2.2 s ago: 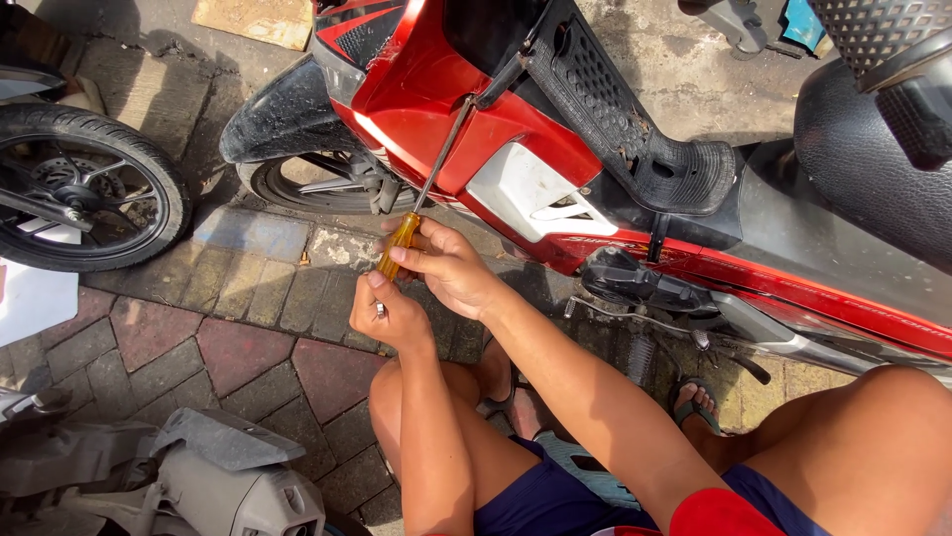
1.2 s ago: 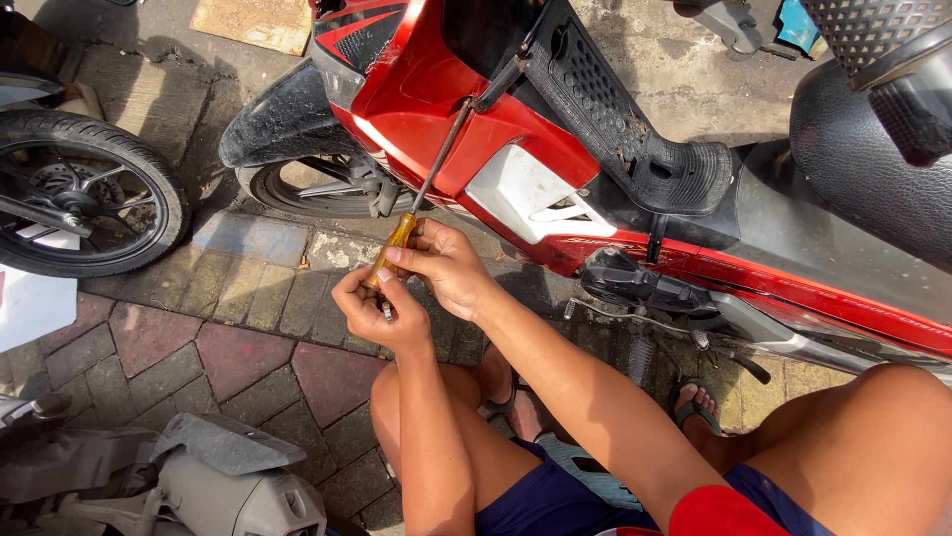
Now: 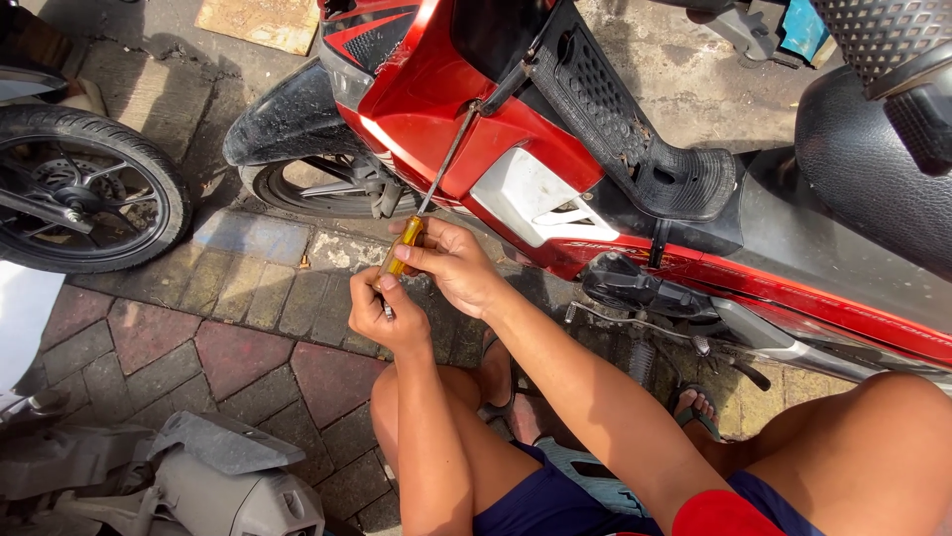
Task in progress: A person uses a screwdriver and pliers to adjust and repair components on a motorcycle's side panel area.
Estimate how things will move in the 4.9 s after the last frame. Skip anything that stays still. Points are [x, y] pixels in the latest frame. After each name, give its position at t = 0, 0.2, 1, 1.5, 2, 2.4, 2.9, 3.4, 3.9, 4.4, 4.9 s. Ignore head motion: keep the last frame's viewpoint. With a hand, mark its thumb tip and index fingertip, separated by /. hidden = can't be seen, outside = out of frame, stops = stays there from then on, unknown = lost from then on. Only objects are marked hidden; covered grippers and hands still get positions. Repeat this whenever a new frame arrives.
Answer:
yellow-handled screwdriver: [425, 203] [427, 204] [428, 204] [478, 236] [578, 314] [671, 336] [796, 324] [835, 343] [829, 341] [813, 340] [814, 338]
small silver wrench: [388, 310] [392, 309] [392, 305] [372, 293] [552, 315] [657, 348] [755, 326] [792, 340] [786, 337] [773, 336] [774, 335]
left hand: [375, 273]/[390, 280] [378, 269]/[395, 282] [386, 267]/[401, 282] [333, 284]/[385, 277] [514, 261]/[549, 288] [608, 288]/[664, 294] [474, 132]/[475, 122] [493, 114]/[451, 129] [466, 114]/[434, 123] [448, 134]/[445, 163] [441, 145]/[437, 154]
right hand: [396, 248]/[393, 227] [398, 242]/[398, 232] [403, 252]/[403, 236] [459, 289]/[455, 279] [576, 342]/[569, 326] [667, 370]/[656, 375] [769, 358]/[752, 355] [802, 372]/[787, 372] [797, 371]/[780, 372] [782, 367]/[767, 369] [783, 367]/[768, 368]

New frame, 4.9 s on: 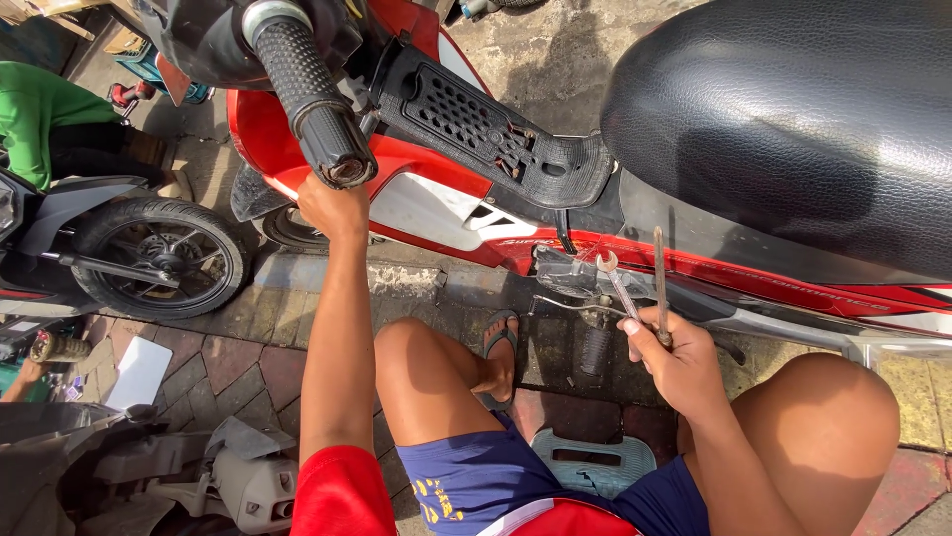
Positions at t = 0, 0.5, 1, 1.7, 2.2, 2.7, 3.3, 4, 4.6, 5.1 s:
yellow-handled screwdriver: [660, 295] [659, 291] [630, 296] [563, 329] [516, 370] [575, 411] [592, 370] [595, 360] hidden hidden
small silver wrench: [625, 296] [622, 295] [620, 303] [546, 352] [525, 363] [573, 418] [595, 384] [595, 379] [598, 373] [594, 371]
left hand: [341, 178]/[343, 185] [341, 188]/[339, 187] [466, 288]/[459, 281] [534, 363]/[530, 354] [493, 361]/[495, 358] [474, 329]/[477, 326] [516, 367]/[507, 353] [522, 368]/[508, 365] [523, 375]/[512, 359] [522, 378]/[514, 361]
right hand: [633, 325]/[623, 328] [630, 323]/[621, 324] [600, 335]/[608, 339] [535, 357]/[538, 347] [529, 387]/[535, 377] [584, 427]/[589, 424] [605, 396]/[614, 390] [618, 394]/[614, 391] [613, 388]/[619, 374] [617, 387]/[618, 377]

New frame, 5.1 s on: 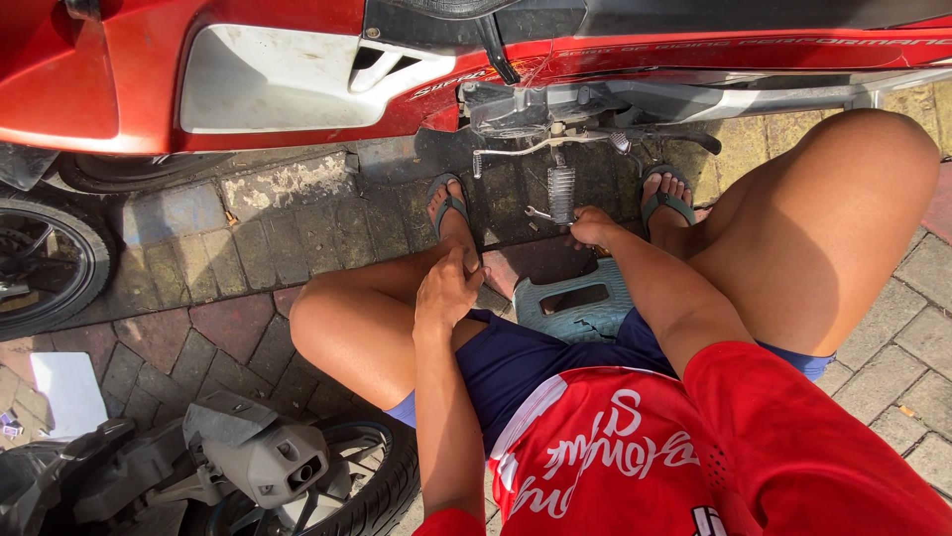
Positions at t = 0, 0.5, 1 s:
yellow-handled screwdriver: hidden [500, 247] [478, 271]
small silver wrench: [550, 219] [486, 252] [475, 268]
left hand: [485, 273]/[468, 254] [511, 277]/[473, 266] [482, 265]/[496, 260]
right hand: [579, 228]/[576, 216] [510, 274]/[496, 267] [483, 309]/[465, 296]

